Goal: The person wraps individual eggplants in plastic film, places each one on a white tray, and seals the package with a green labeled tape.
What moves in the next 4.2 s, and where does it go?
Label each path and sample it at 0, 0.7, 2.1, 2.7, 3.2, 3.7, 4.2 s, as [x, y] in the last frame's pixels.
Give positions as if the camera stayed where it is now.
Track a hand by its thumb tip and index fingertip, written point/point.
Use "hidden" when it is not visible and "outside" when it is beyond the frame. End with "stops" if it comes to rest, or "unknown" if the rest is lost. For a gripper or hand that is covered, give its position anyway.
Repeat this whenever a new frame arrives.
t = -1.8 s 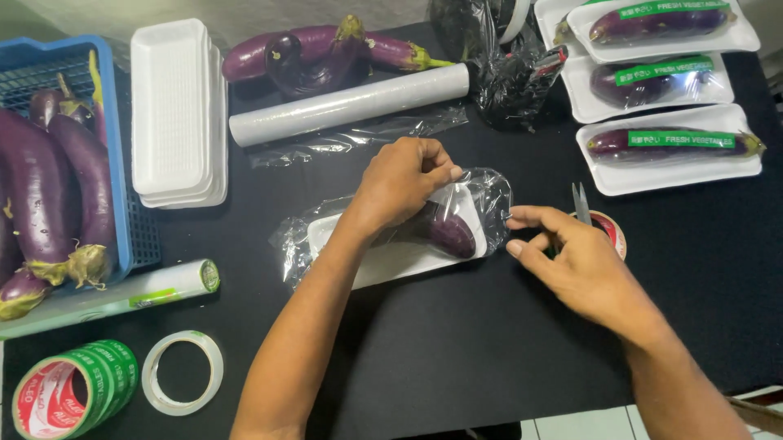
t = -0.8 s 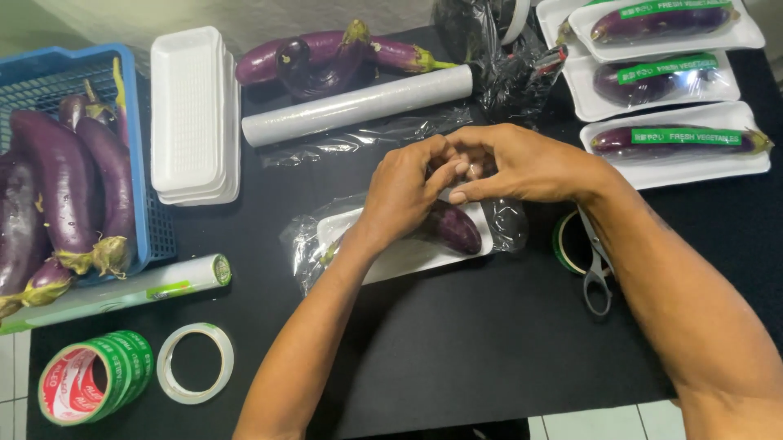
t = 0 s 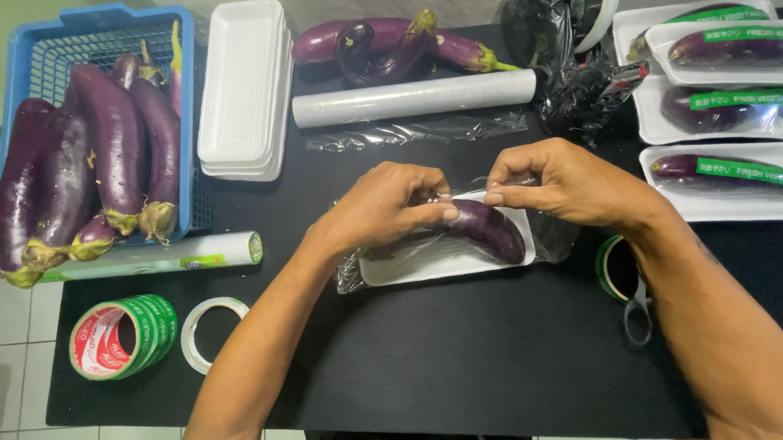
eggplant on white tray in plastic film: [445, 238] [444, 239] [446, 286] [445, 292] [443, 283] [447, 223] [444, 225]
left hand: [455, 217]/[446, 208] [395, 204]/[385, 217] [398, 238]/[371, 248] [397, 252]/[387, 252] [400, 243]/[383, 249] [400, 253]/[393, 246] [398, 246]/[387, 250]
right hand: [483, 199]/[489, 206] [480, 196]/[481, 203] [493, 246]/[499, 245] [486, 249]/[491, 261] [485, 247]/[496, 260] [504, 251]/[517, 252] [501, 253]/[516, 252]

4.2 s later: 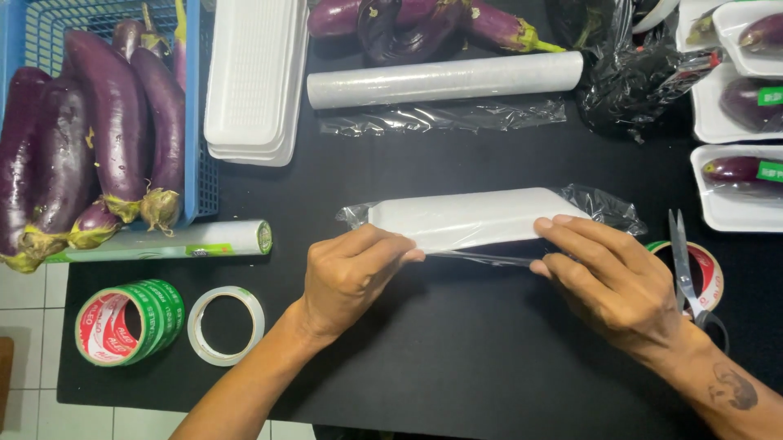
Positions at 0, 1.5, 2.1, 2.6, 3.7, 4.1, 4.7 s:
eggplant on white tray in plastic film: [471, 227] [486, 217] [493, 225] [497, 220] [494, 221] [490, 220] [494, 208]
left hand: [419, 247]/[407, 250] [518, 249]/[527, 203] [524, 250]/[544, 215] [525, 250]/[513, 227] [517, 226]/[495, 228] [541, 237]/[527, 202] [550, 196]/[529, 193]
right hand: [533, 262]/[551, 261] [544, 248]/[565, 245] [537, 260]/[570, 261] [556, 250]/[574, 247] [557, 230]/[573, 242] [548, 241]/[576, 237] [552, 199]/[573, 204]

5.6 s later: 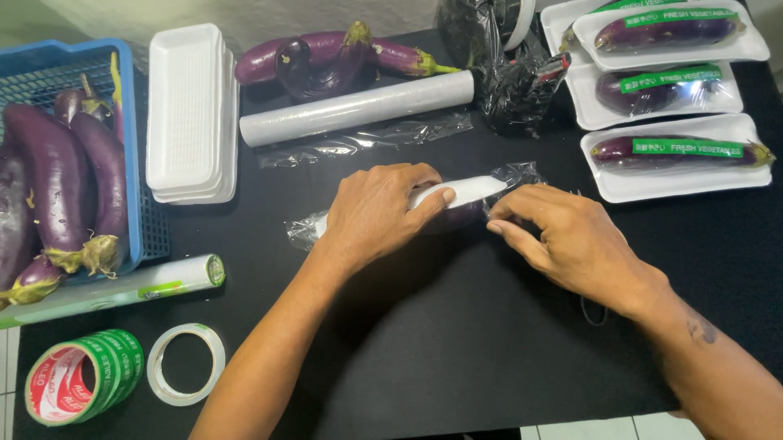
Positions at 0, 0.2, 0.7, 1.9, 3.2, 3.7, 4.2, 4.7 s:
eggplant on white tray in plastic film: [416, 205] [416, 207] [415, 208] [415, 212] [424, 190] [414, 220] [400, 275] [397, 288]
left hand: [447, 190]/[436, 192] [448, 191]/[437, 191] [448, 192]/[435, 190] [454, 207]/[431, 205] [439, 218]/[477, 145] [431, 250]/[447, 161] [430, 299]/[428, 225] [422, 311]/[398, 213]
right hand: [493, 229]/[496, 223] [480, 243]/[478, 222] [498, 228]/[494, 226] [504, 198]/[504, 203] [547, 163]/[521, 126] [521, 167]/[490, 179] [447, 204]/[475, 225] [430, 161]/[421, 181]

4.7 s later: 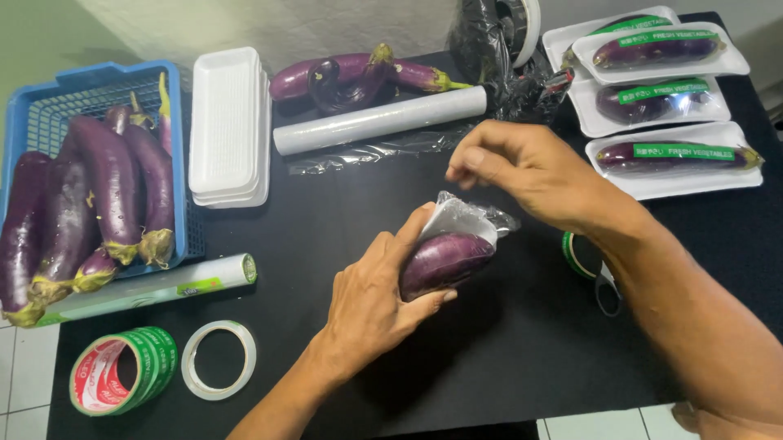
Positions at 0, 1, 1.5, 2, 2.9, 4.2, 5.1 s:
eggplant on white tray in plastic film: [428, 275] [416, 286] [430, 290] [425, 293] [419, 298] [376, 270] [331, 240]
left hand: [451, 296]/[427, 207] [440, 288]/[398, 212] [451, 306]/[406, 225] [447, 313]/[368, 223] [437, 319]/[382, 225] [403, 264]/[354, 200] [280, 211]/[279, 201]
right hand: [461, 155]/[451, 174] [412, 206]/[431, 213] [422, 187]/[446, 200] [400, 216]/[422, 231] [392, 227]/[420, 241] [394, 170]/[375, 231] [362, 225]/[374, 256]

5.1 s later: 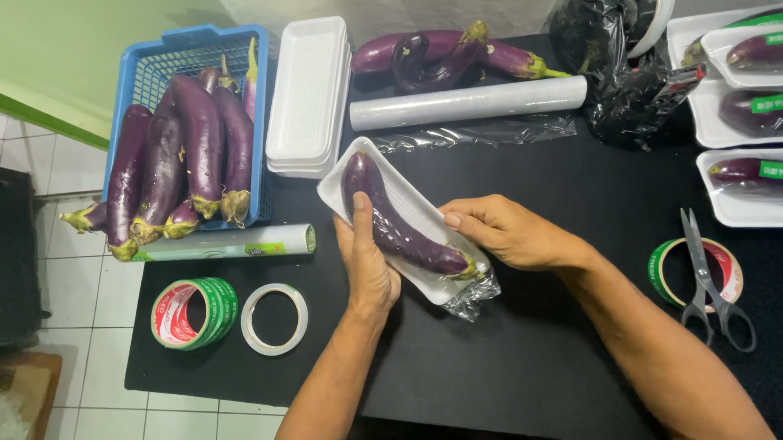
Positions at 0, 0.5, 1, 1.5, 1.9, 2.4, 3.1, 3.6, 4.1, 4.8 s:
eggplant on white tray in plastic film: [401, 222] [439, 230] [464, 254] [472, 268] [475, 279] [475, 280] [460, 300] [469, 293] stops
left hand: [357, 187]/[353, 176] [352, 204]/[373, 201] [477, 302]/[470, 215] [484, 311]/[448, 239] [497, 325]/[443, 256] [497, 324]/[440, 256] [506, 249]/[486, 204] [531, 297]/[475, 206] [518, 295]/[472, 208] [525, 279]/[484, 208]
right hand: [436, 212]/[442, 245] [477, 203]/[456, 219] [545, 174]/[526, 182] [529, 228]/[535, 233] [513, 228]/[522, 235] [501, 213]/[513, 229] [511, 210]/[510, 221] [512, 201]/[514, 216] [512, 216]/[514, 223] [514, 188]/[517, 207]

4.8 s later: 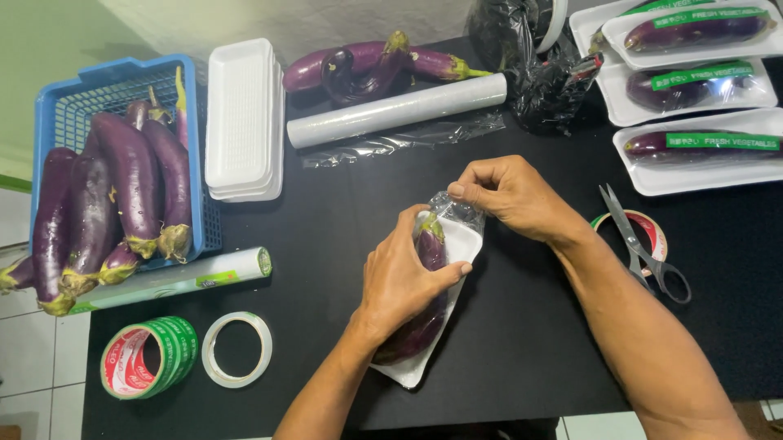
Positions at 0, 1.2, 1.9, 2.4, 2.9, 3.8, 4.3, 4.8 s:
eggplant on white tray in plastic film: [425, 293] [433, 291] [440, 290] [415, 283] [404, 276] [402, 278] [393, 258] [407, 232]
left hand: [469, 271]/[426, 208] [477, 280]/[435, 208] [475, 260]/[438, 215] [439, 245]/[402, 217] [361, 193]/[390, 218] [345, 188]/[379, 227] [362, 214]/[336, 177] [340, 233]/[329, 166]
right hand: [449, 184]/[456, 202] [437, 189]/[445, 211] [425, 212]/[433, 230] [406, 217]/[400, 228] [438, 195]/[428, 233] [428, 197]/[449, 249] [376, 279]/[353, 251] [396, 280]/[388, 187]

